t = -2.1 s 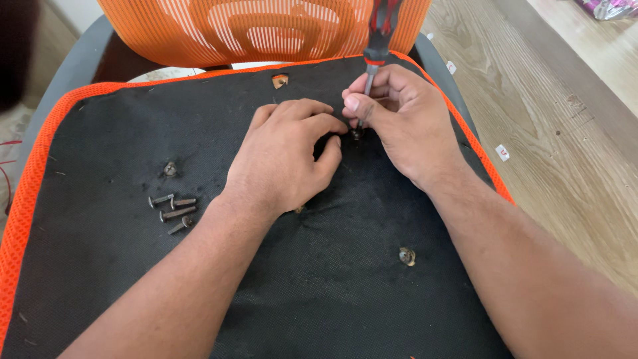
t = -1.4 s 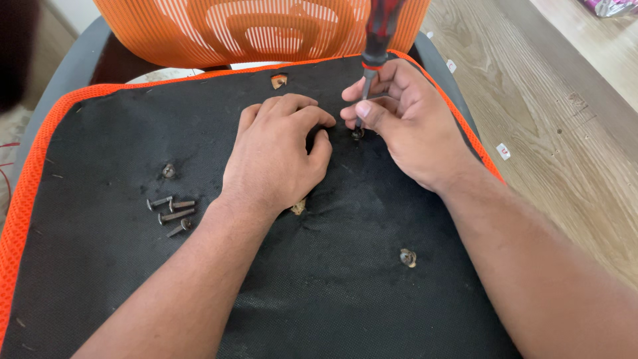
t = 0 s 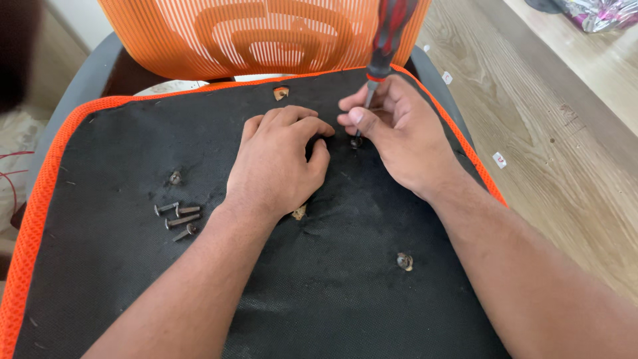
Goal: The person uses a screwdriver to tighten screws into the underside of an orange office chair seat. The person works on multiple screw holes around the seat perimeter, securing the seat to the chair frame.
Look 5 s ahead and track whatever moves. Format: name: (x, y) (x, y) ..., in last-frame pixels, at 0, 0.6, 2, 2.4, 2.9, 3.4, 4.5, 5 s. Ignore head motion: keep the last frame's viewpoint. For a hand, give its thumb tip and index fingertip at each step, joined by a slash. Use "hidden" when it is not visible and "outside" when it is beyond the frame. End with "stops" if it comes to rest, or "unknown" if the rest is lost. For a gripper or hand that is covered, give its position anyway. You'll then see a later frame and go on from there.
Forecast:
red and black screwdriver: (380, 62) (381, 63) (397, 63) (462, 38) (490, 33) (488, 34) (452, 17) (455, 18)
left hand: (321, 145)/(326, 136) (321, 144)/(327, 134) (302, 156)/(301, 138) (288, 145)/(287, 137) (407, 84)/(407, 71) (411, 71)/(410, 66) (411, 84)/(405, 72) (413, 93)/(407, 86)
right hand: (354, 110)/(357, 99) (355, 111)/(357, 101) (366, 106)/(368, 90) (422, 65)/(433, 51) (449, 62)/(460, 50) (448, 60)/(458, 48) (431, 32)/(434, 26) (440, 29)/(433, 15)

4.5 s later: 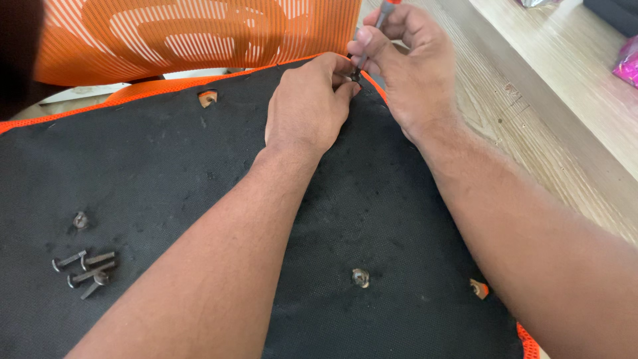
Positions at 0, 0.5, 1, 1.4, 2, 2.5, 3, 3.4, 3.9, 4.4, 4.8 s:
red and black screwdriver: (385, 12) (389, 12) (383, 6) outside outside outside outside outside (319, 55) (237, 65) (241, 67)
left hand: (353, 84)/(347, 71) (356, 94)/(351, 87) (354, 94)/(348, 86) (354, 94)/(349, 85) (352, 95)/(347, 84) (352, 95)/(348, 85) (351, 95)/(348, 85) (353, 95)/(349, 87) (263, 40)/(244, 30) (264, 108)/(251, 61) (267, 107)/(260, 74)
right hand: (365, 29)/(368, 22) (375, 24)/(367, 10) (367, 32)/(364, 14) (367, 36)/(362, 10) (375, 35)/(365, 14) (369, 30)/(364, 23) (361, 41)/(365, 27) (371, 38)/(375, 27) (330, 91)/(320, 91) (347, 73)/(368, 34) (343, 81)/(348, 62)

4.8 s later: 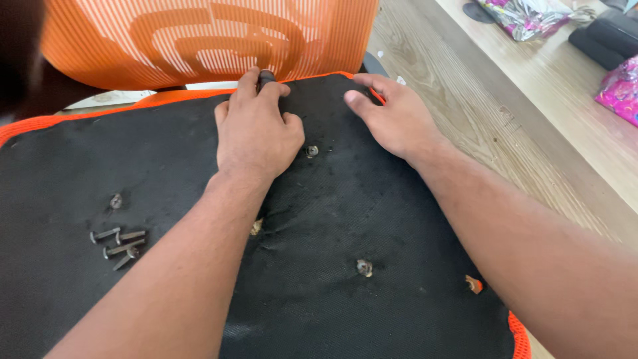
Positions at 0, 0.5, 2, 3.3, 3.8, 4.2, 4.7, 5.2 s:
red and black screwdriver: (265, 82) (264, 85) (269, 90) (196, 112) (198, 115) (189, 113) (188, 116) (187, 119)
left hand: (285, 117)/(280, 88) (282, 118)/(284, 102) (282, 123)/(289, 110) (216, 114)/(195, 102) (225, 114)/(181, 95) (202, 105)/(183, 107) (201, 117)/(182, 111) (198, 125)/(188, 119)
right hand: (353, 97)/(358, 82) (356, 100)/(357, 97) (355, 98)/(353, 84) (347, 86)/(350, 79) (353, 96)/(354, 86) (342, 97)/(347, 89) (344, 102)/(350, 100) (345, 96)/(343, 90)

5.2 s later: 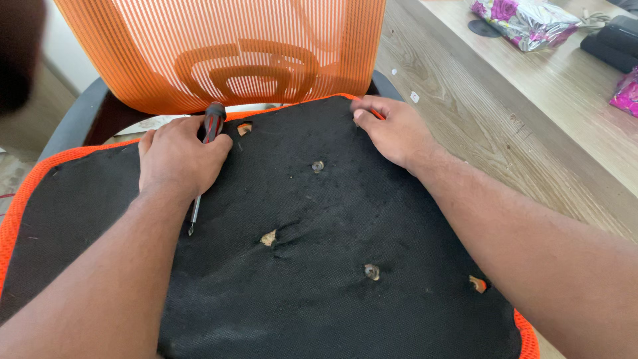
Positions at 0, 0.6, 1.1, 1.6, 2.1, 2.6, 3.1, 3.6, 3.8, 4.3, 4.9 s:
red and black screwdriver: (209, 138) (263, 101) (411, 63) (405, 52) (401, 56) (385, 51) (373, 54) (394, 52) (392, 54) (389, 58) (381, 51)
left hand: (220, 143)/(210, 137) (274, 60)/(271, 61) (373, 106)/(362, 96) (366, 151)/(357, 116) (365, 151)/(357, 118) (366, 152)/(358, 117) (365, 153)/(357, 119) (347, 157)/(343, 130) (343, 158)/(339, 132) (338, 156)/(339, 134) (336, 155)/(336, 134)
right hand: (355, 114)/(353, 108) (315, 144)/(303, 136) (384, 101)/(380, 90) (377, 79)/(374, 75) (373, 82)/(372, 76) (362, 84)/(365, 81) (361, 86)/(367, 88) (380, 77)/(378, 76) (376, 81)/(372, 68) (374, 85)/(369, 66) (367, 85)/(369, 72)

